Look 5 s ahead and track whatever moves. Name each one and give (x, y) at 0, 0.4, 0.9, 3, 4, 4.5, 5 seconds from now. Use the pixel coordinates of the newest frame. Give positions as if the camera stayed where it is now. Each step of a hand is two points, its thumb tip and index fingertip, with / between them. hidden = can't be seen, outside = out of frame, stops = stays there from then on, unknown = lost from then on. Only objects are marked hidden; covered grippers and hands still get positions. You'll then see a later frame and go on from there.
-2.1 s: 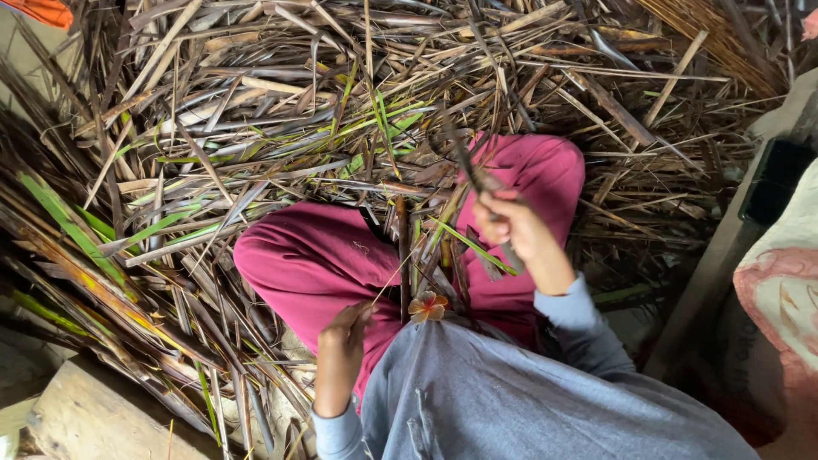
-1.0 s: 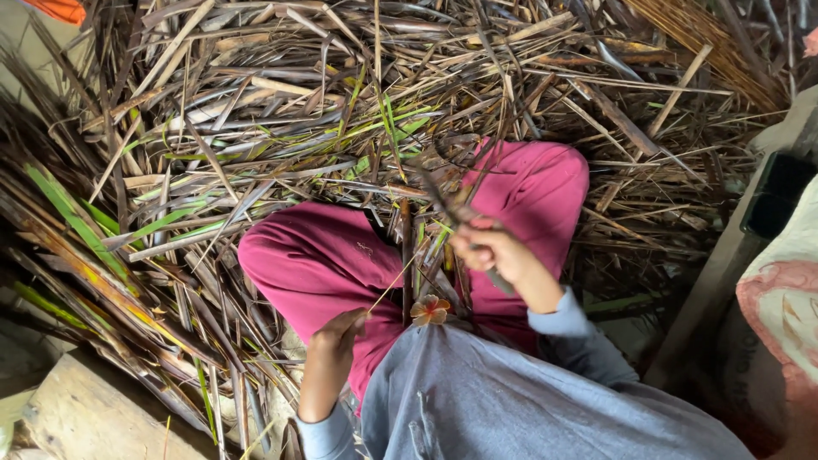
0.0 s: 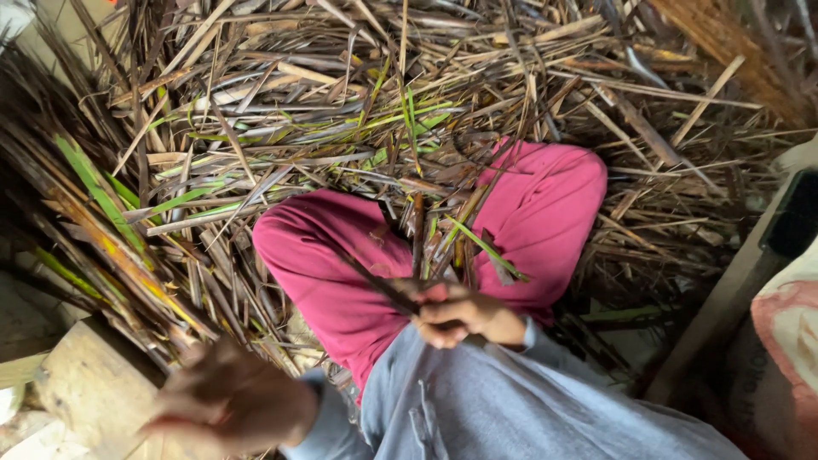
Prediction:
knife with dark blade: (399, 299) (418, 248) (490, 195) (492, 195) (471, 196) (472, 199) (462, 193)
thin palm midrib stick: hidden hidden (414, 248) hidden outside hidden hidden
long yellow-brown palm leaflet: (109, 249) (109, 249) (109, 249) (109, 249) (109, 249) (88, 248) outside
left hand: (161, 442)/(198, 411) (348, 302)/(353, 287) (344, 304)/(351, 292) (162, 428)/(170, 426) (171, 399)/(166, 413) (209, 291)/(184, 299) (126, 308)/(110, 319)
right hand: (428, 312)/(433, 326) (430, 268)/(428, 262) (488, 193)/(491, 217) (492, 197)/(494, 211) (474, 188)/(474, 195) (472, 200)/(477, 203) (461, 206)/(460, 214)

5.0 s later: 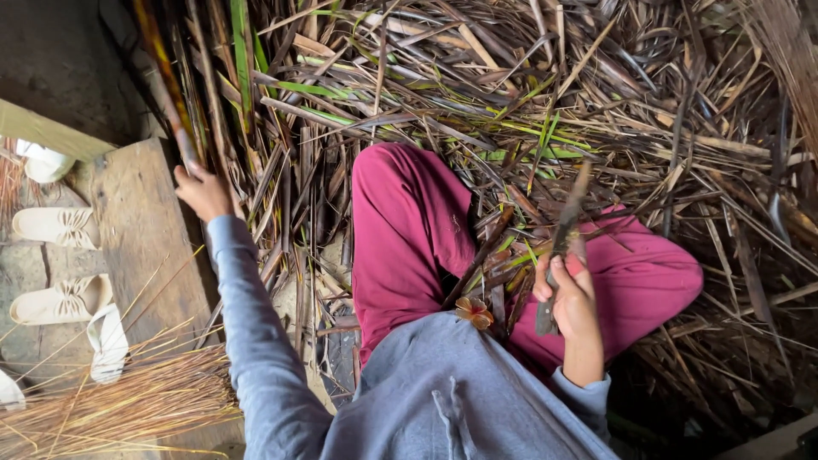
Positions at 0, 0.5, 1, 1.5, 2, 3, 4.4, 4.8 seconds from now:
knife with dark blade: (561, 245) (518, 265) (598, 253) (566, 250) (483, 272) (470, 270) (479, 268) (521, 232)
long yellow-brown palm leaflet: (159, 57) (435, 109) (598, 247) (617, 257) (610, 232) (589, 218) (581, 225) (564, 233)
left hand: (202, 162)/(183, 163) (360, 230)/(364, 247) (357, 300)/(374, 276) (407, 310)/(415, 276) (474, 270)/(473, 268) (451, 264)/(459, 258) (448, 278)/(448, 281) (430, 289)/(434, 293)
right hand: (553, 255)/(547, 262) (526, 280)/(520, 242) (592, 273)/(583, 272) (565, 272)/(563, 279) (491, 294)/(476, 279) (479, 287)/(465, 273) (486, 279)/(471, 266) (526, 245)/(518, 241)

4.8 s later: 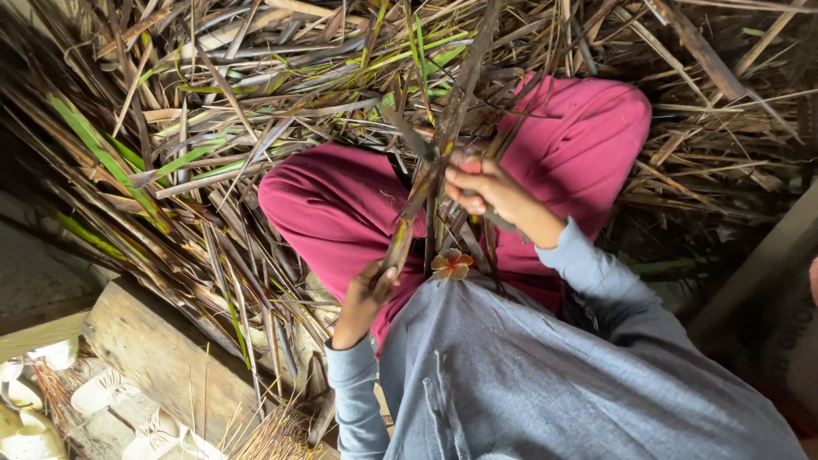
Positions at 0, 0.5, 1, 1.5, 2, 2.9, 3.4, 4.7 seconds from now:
knife with dark blade: (441, 166) (510, 22) (465, 119) (425, 205) (418, 198) (650, 47) (425, 207) (594, 96)
long yellow-brown palm leaflet: (422, 189) (395, 165) (288, 177) (419, 182) (405, 218) (243, 244) (394, 219) (327, 256)
left hand: (393, 271)/(401, 270) (351, 268)/(360, 263) (297, 274)/(296, 270) (405, 222)/(397, 222) (386, 235)/(394, 227) (250, 252)/(254, 266) (380, 235)/(382, 225) (313, 290)/(309, 282)
right hand: (451, 177)/(445, 175) (510, 32)/(498, 9) unknown

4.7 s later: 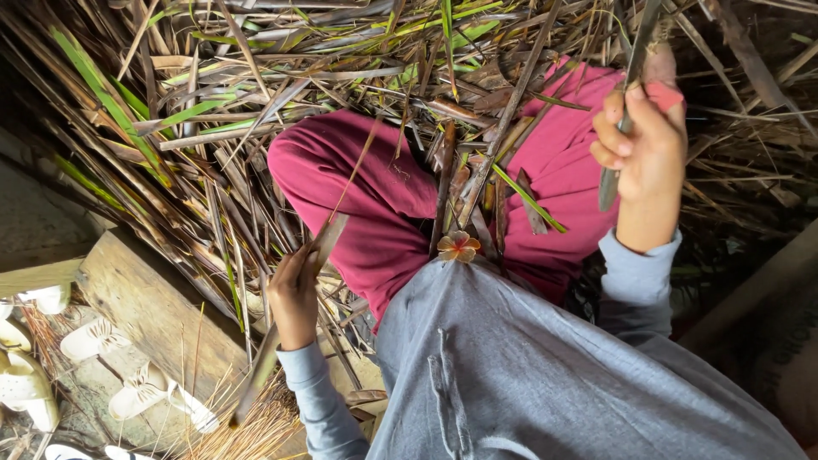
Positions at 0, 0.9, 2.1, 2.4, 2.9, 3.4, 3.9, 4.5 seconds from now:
knife with dark blade: (633, 83) (478, 166) (558, 108) (438, 196) (546, 104) (485, 149) (465, 194) (454, 191)
long yellow-brown palm leaflet: (335, 224) (414, 214) (362, 207) (419, 209) (413, 218) (404, 219) (400, 191) (465, 140)
left hand: (318, 256)/(315, 248) (392, 239)/(402, 237) (353, 242)/(362, 248) (397, 228)/(399, 217) (387, 244)/(396, 238) (378, 244)/(388, 243) (375, 221)/(380, 218) (408, 231)/(414, 239)
right hand: (618, 99)/(628, 50) (493, 182)/(479, 186) (558, 134)/(556, 132) (456, 215)/(429, 183) (551, 119)/(551, 123) (498, 154)/(495, 172) (488, 203)/(493, 208) (473, 209)/(454, 192)

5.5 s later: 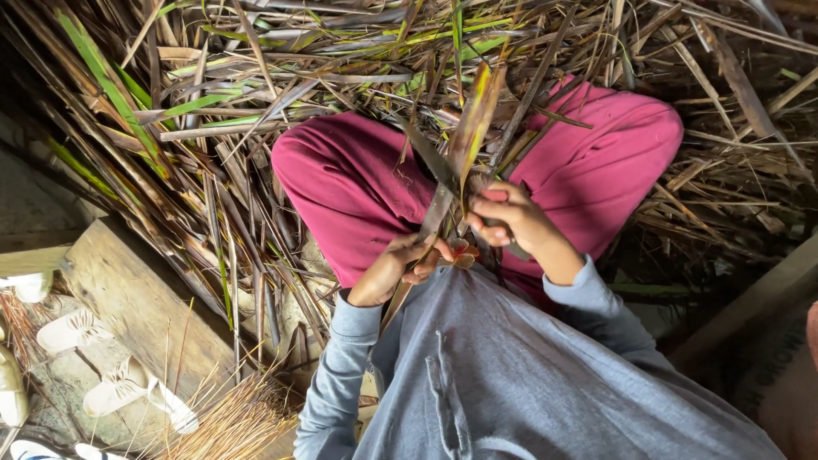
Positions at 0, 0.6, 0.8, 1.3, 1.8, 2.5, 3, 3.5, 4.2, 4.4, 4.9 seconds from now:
knife with dark blade: (458, 189) (520, 113) (447, 211) (447, 192) (554, 105) (471, 164) (536, 129) (441, 211) (535, 117) (476, 170) (481, 167)
long yellow-brown palm leaflet: (445, 192) (412, 161) (450, 159) (452, 176) (388, 212) (412, 211) (398, 222) (420, 217) (396, 228) (404, 224) (407, 229)
left hand: (432, 239)/(450, 254) (391, 238)/(411, 245) (417, 225)/(431, 234) (407, 225)/(415, 198) (381, 245)/(380, 219) (394, 233)/(401, 213) (381, 248)/(385, 230) (403, 242)/(411, 247) (375, 254)/(377, 275) (386, 252)/(386, 274) (392, 256)/(391, 273)
right hand: (473, 209)/(466, 208) (519, 128)/(521, 132) (465, 220)/(454, 222) (450, 188)/(452, 201) (546, 105)/(543, 125) (484, 174)/(476, 178) (537, 143)/(533, 157) (457, 221)/(434, 206) (541, 133)/(536, 138) (487, 185)/(473, 184) (495, 181)/(477, 171)

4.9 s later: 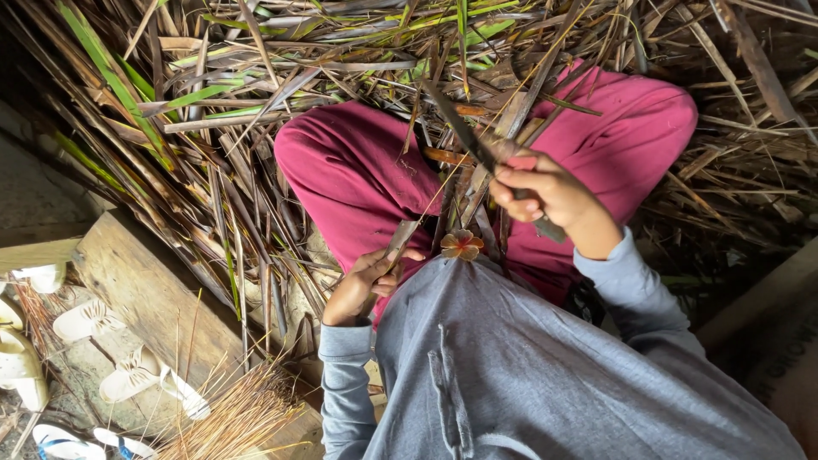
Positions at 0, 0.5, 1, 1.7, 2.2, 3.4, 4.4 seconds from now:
knife with dark blade: (488, 160) (537, 108) (665, 75) (470, 161) (435, 216) (506, 124) (469, 160)
long yellow-brown palm leaflet: (413, 224) (400, 235) (293, 211) (450, 177) (444, 153) (433, 201) (430, 199)
left hand: (398, 250)/(397, 267) (382, 260)/(392, 271) (306, 230)/(324, 230) (439, 244)/(418, 198) (419, 209)/(428, 228) (410, 234)/(420, 213) (418, 227)/(430, 231)
right hand: (502, 175)/(484, 164) (547, 111)/(545, 126) (654, 92)/(651, 93) (483, 182)/(469, 175) (453, 228)/(433, 225) (511, 131)/(513, 124) (476, 173)/(466, 175)

